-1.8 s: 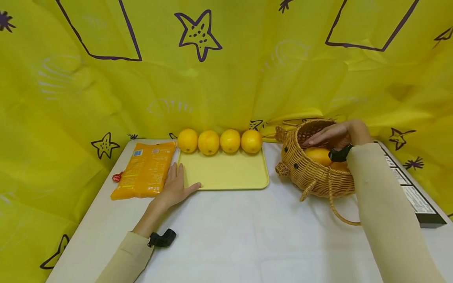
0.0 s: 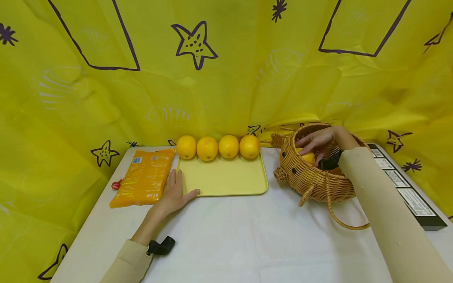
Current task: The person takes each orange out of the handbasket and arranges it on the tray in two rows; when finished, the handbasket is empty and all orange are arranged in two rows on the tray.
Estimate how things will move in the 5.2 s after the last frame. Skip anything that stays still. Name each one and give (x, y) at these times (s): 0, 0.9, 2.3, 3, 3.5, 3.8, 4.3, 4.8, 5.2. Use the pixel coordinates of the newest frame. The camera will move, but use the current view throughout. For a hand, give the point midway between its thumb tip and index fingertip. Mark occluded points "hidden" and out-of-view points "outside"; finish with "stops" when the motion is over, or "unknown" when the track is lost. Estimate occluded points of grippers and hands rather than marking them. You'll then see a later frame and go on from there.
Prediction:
orange: (305, 157) (305, 154) (326, 131) (298, 148) (290, 159) (285, 162) (269, 167) (254, 182) (235, 184)
right hand: (302, 149) (302, 146) (330, 122) (309, 136) (299, 146) (295, 149) (275, 163) (257, 180) (240, 181)

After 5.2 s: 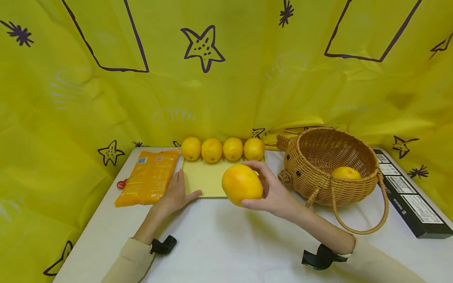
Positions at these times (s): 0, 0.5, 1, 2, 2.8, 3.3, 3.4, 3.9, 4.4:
orange: (241, 185) (227, 179) (200, 163) (187, 165) stops
right hand: (245, 182) (226, 174) (200, 160) (186, 161) (184, 162) (191, 164) (195, 165) (260, 175) (315, 139)

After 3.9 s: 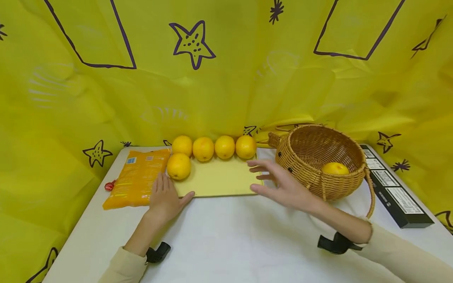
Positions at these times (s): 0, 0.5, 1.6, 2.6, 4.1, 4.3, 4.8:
right hand: (252, 173) (306, 136) (309, 138) (303, 160) (297, 164) (296, 162) (298, 155)

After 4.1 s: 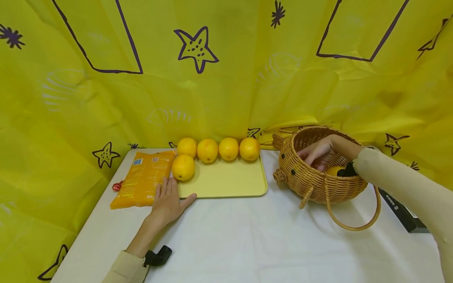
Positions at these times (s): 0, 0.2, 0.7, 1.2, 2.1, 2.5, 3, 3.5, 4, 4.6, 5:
orange: hidden hidden (306, 163) (313, 150) (322, 112) (303, 132) (257, 149) (214, 156) (206, 165) (205, 168) (205, 169)
right hand: (300, 166) (299, 163) (301, 156) (313, 142) (334, 100) (310, 126) (263, 146) (217, 153) (208, 161) (207, 165) (210, 166)

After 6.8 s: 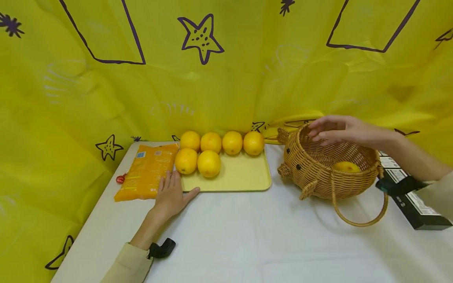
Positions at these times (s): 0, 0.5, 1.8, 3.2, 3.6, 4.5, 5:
orange: (346, 168) (346, 168) (346, 168) hidden (319, 164) (335, 119) (320, 136)
right hand: (320, 136) (328, 145) (323, 157) (309, 167) (308, 163) (347, 113) (335, 128)

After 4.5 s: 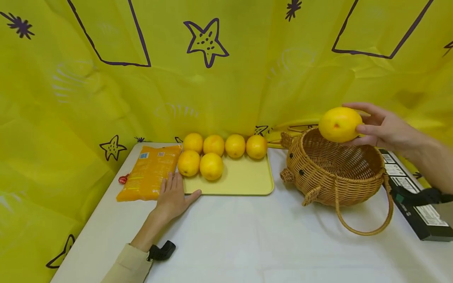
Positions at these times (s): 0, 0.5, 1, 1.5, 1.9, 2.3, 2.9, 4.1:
orange: (340, 125) (324, 142) (292, 153) (270, 162) (249, 162) (243, 158) (235, 161) hidden
right hand: (352, 119) (340, 134) (299, 148) (273, 157) (253, 158) (247, 152) (238, 156) unknown

